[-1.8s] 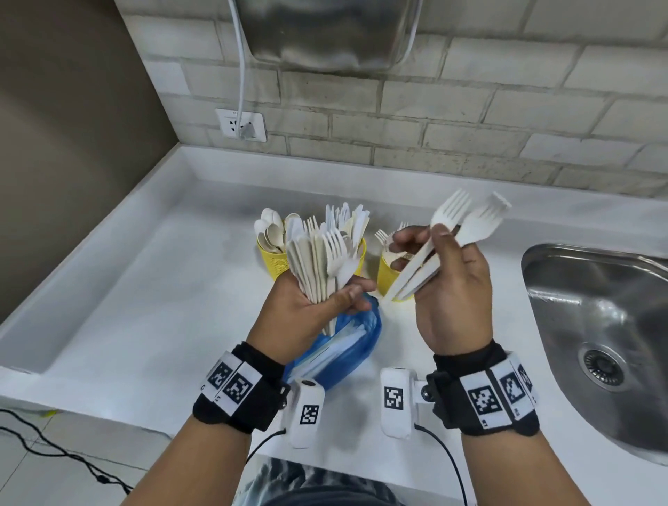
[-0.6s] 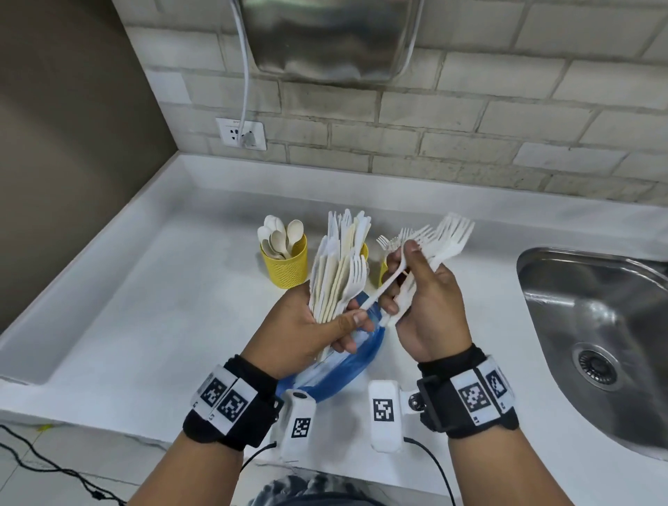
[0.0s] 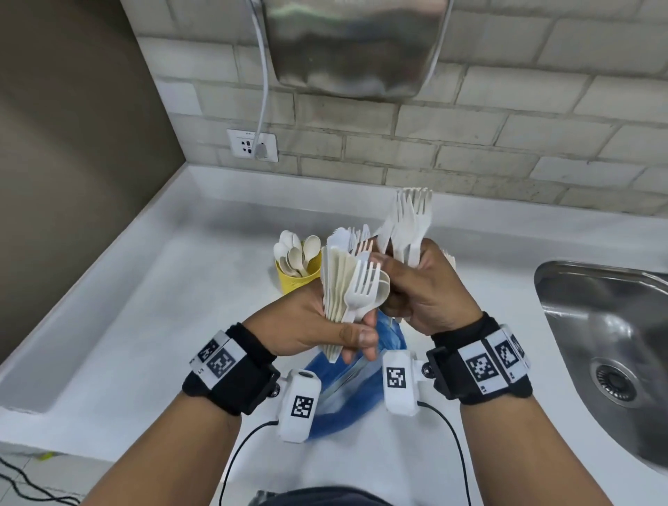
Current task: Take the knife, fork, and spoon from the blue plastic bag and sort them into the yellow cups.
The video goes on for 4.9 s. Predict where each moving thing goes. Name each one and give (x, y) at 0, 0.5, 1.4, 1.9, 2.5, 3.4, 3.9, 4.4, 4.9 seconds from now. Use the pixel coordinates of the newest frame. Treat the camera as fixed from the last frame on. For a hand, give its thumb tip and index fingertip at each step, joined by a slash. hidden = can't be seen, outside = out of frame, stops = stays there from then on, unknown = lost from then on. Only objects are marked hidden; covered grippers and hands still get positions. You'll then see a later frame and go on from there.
bundle of mixed white plastic cutlery: (348, 292) (322, 286) (316, 269) (310, 257) (295, 251) (301, 264) (299, 278) (300, 278) (295, 264)
bunch of white plastic forks: (408, 235) (375, 233) (410, 228) (384, 228) (395, 233) (417, 223) (359, 248) (373, 263) (466, 254)
left hand: (373, 335)/(372, 329) (345, 326)/(340, 320) (340, 298)/(338, 287) (332, 277)/(328, 265) (320, 259)/(319, 251) (321, 262)/(331, 276) (325, 263)/(342, 262) (323, 272)/(331, 268) (317, 268)/(324, 278)
right hand: (367, 255)/(368, 268) (336, 249)/(343, 262) (364, 228)/(362, 243) (346, 231)/(348, 230) (355, 231)/(360, 235) (380, 215)/(386, 231) (312, 253)/(323, 253) (342, 248)/(344, 260) (442, 246)/(435, 264)

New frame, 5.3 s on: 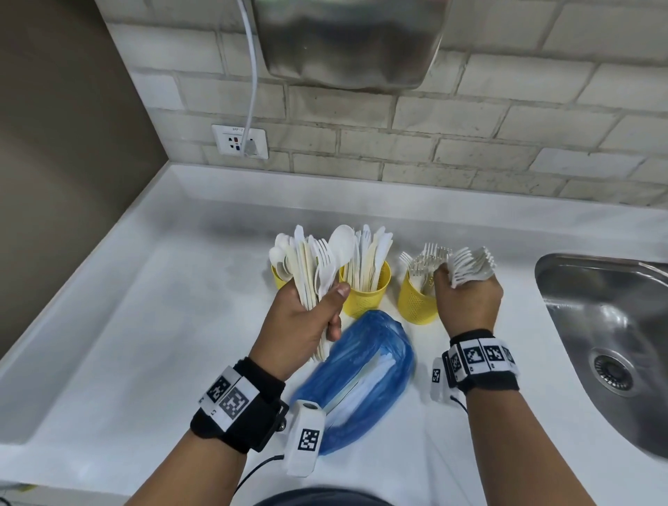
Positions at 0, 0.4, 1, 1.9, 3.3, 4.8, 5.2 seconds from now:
bundle of mixed white plastic cutlery: (314, 280) (318, 279) (326, 284) (338, 289) (344, 307) stops
bunch of white plastic forks: (466, 269) (445, 271) hidden hidden hidden hidden hidden
bunch of white and cream plastic knives: hidden hidden hidden hidden (381, 241) (393, 234) (420, 215)
left hand: (342, 285)/(339, 306) (343, 289)/(341, 304) (348, 295)/(345, 310) (356, 325)/(349, 328) (362, 337)/(351, 350) (361, 332)/(353, 339) (361, 333)/(353, 343)
right hand: (442, 266)/(448, 273) (426, 269)/(458, 259) (409, 228)/(402, 204) (363, 232)/(360, 231) (352, 260)/(347, 261) (361, 235)/(351, 233) (413, 196)/(394, 205)

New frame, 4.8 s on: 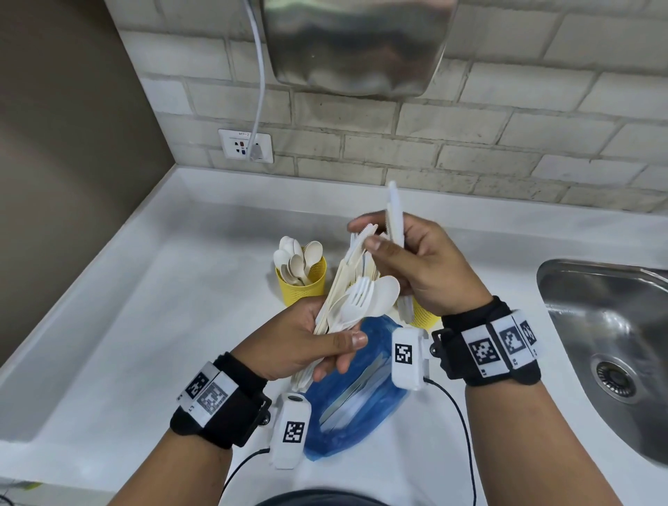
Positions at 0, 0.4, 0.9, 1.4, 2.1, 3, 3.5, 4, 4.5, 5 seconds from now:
bundle of mixed white plastic cutlery: (348, 303) (347, 307) (348, 306) (351, 316) (355, 319) (354, 300) (354, 300) (347, 290) (333, 283) (323, 281)
bunch of white and cream plastic knives: (397, 238) (423, 219) (452, 208) (403, 238) (414, 238) (436, 217) (416, 229) (448, 242) (476, 229) (396, 241)
left hand: (365, 333)/(357, 341) (365, 334)/(357, 345) (364, 335)/(354, 346) (369, 344)/(356, 353) (370, 354)/(355, 361) (365, 325)/(370, 315) (368, 320)/(372, 308) (355, 301)/(357, 307) (351, 282)/(367, 286) (338, 274)/(358, 295)
right hand: (365, 238)/(356, 237) (416, 200)/(398, 209) (414, 192)/(410, 206) (358, 267)/(354, 266) (365, 250)/(359, 259) (386, 235)/(390, 233) (372, 242)/(369, 253) (443, 208)/(442, 215) (455, 201)/(452, 215) (357, 253)/(351, 255)

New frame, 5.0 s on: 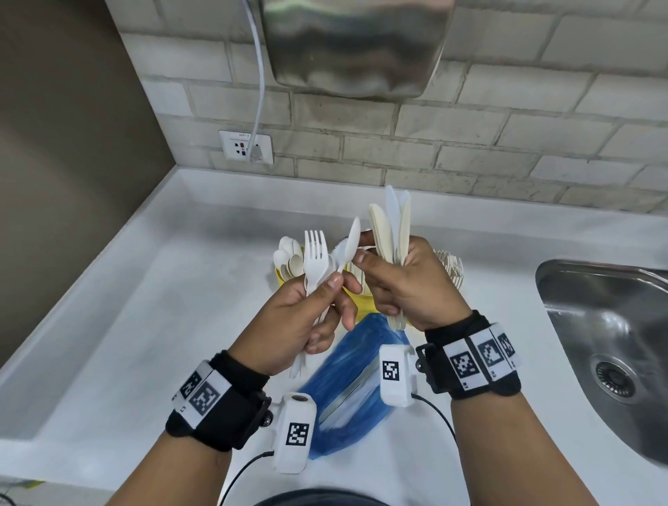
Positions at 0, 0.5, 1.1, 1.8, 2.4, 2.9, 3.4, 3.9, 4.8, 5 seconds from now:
bundle of mixed white plastic cutlery: (322, 280) (324, 283) (325, 279) (324, 272) (316, 272) (313, 294) (313, 276) (332, 287) (320, 293) (319, 284)
bunch of white and cream plastic knives: (394, 240) (389, 253) (381, 250) (399, 244) (432, 257) (410, 229) (409, 223) (381, 232) (350, 249) (355, 245)
single white plastic fork: (314, 280) (312, 283) (319, 282) (317, 279) (312, 276) hidden hidden hidden (327, 312) (327, 306)
left hand: (336, 273)/(357, 293) (335, 275)/(364, 302) (341, 285)/(353, 302) (336, 273)/(357, 284) (329, 272)/(345, 288) (333, 269)/(343, 284) (331, 269)/(331, 290) (352, 294)/(332, 290) (322, 262)/(346, 262) (323, 267)/(342, 275)
right hand: (355, 252)/(349, 254) (351, 265)/(341, 284) (347, 260)/(354, 289) (361, 244)/(354, 256) (445, 220)/(436, 230) (367, 217)/(364, 262) (371, 222)/(363, 239) (350, 247)/(352, 249) (332, 258)/(330, 260) (335, 257)/(333, 264)

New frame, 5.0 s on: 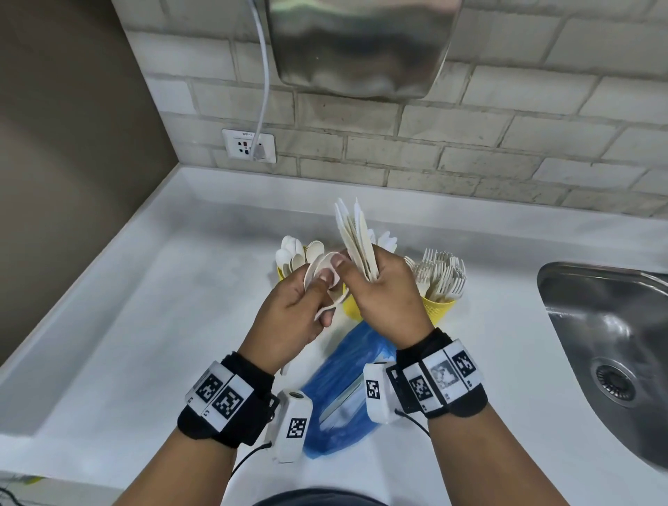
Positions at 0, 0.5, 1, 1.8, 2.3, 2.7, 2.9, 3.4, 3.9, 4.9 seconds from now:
bundle of mixed white plastic cutlery: (322, 284) (306, 274) (298, 269) (303, 273) (310, 270) (313, 274) (318, 275) (313, 276) (314, 261) (316, 257)
bunch of white and cream plastic knives: (358, 245) (377, 251) (446, 228) (516, 220) (442, 264) (439, 259) (370, 276) (351, 280) (372, 272) (449, 245)
single white plastic fork: (330, 306) (331, 299) (368, 252) (437, 272) hidden hidden hidden hidden hidden hidden
left hand: (327, 267)/(345, 274) (310, 263)/(325, 273) (303, 262)/(313, 267) (310, 262)/(315, 290) (312, 261)/(329, 278) (321, 262)/(336, 270) (323, 250)/(339, 259) (312, 249)/(336, 244) (327, 268)/(322, 262) (317, 251)/(311, 240)
right hand: (338, 257)/(336, 264) (355, 264)/(357, 281) (410, 229)/(404, 245) (481, 223)/(478, 230) (442, 280)/(445, 282) (413, 267)/(421, 258) (344, 297)/(348, 292) (325, 307)/(333, 311) (346, 288)/(349, 285) (423, 232)/(414, 255)

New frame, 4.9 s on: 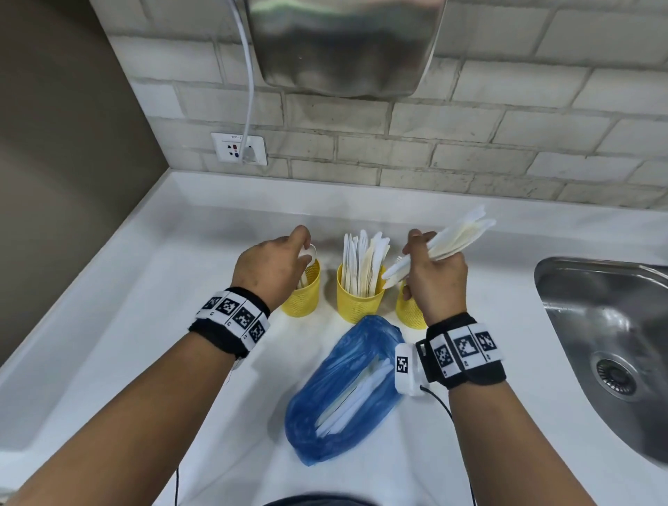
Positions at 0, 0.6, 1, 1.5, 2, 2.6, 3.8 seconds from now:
bunch of white and cream plastic knives: (440, 245) (370, 252) hidden hidden hidden hidden hidden
small bunch of white plastic knives: (354, 398) (354, 398) (354, 398) (354, 398) (354, 398) (354, 398) (363, 373)
left hand: (308, 254)/(302, 244) (322, 269)/(306, 235) (319, 286)/(305, 237) (315, 290)/(286, 226) (313, 296)/(284, 230) (353, 351)/(355, 343) (354, 397)/(345, 387)
right hand: (414, 232)/(406, 256) (360, 251)/(374, 247) (345, 253)/(359, 217) (364, 294)/(368, 289) (366, 295)/(367, 300) (387, 322)/(378, 323) (378, 411)/(370, 413)

